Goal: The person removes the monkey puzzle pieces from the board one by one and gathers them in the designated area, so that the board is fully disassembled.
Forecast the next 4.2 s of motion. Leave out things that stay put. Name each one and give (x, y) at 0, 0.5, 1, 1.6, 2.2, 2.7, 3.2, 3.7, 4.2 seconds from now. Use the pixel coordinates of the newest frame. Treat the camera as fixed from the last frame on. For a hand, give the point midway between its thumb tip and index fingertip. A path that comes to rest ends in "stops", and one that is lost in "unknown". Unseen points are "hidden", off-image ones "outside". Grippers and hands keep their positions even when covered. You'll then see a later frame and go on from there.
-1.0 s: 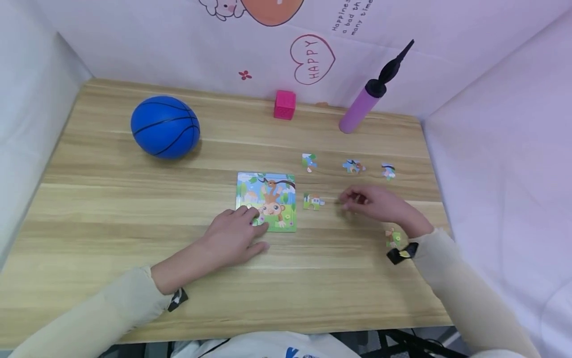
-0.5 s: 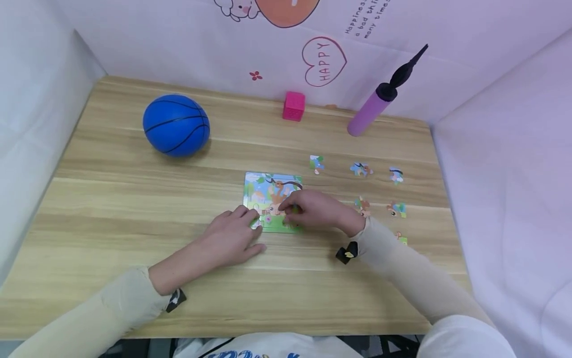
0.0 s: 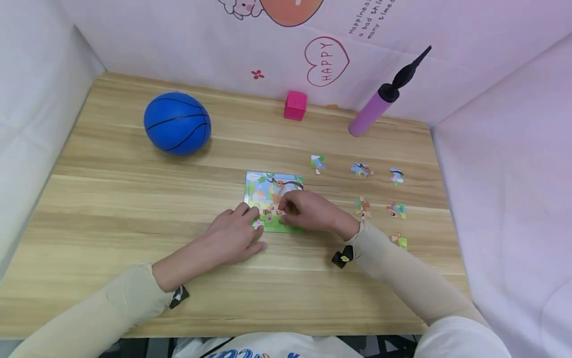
green puzzle piece with pink flower: (273, 222) (275, 221) (352, 240) (365, 244) stops
green corner puzzle piece: hidden hidden hidden hidden hidden (254, 218) (254, 218) (253, 216) (298, 210)
left hand: (269, 240) (269, 240) (270, 239) (269, 239) (270, 239) (267, 237) (255, 239) stops
right hand: (286, 216) (290, 217) (366, 235) (378, 241) (370, 231) (301, 212) (265, 210) (263, 209) (309, 203)

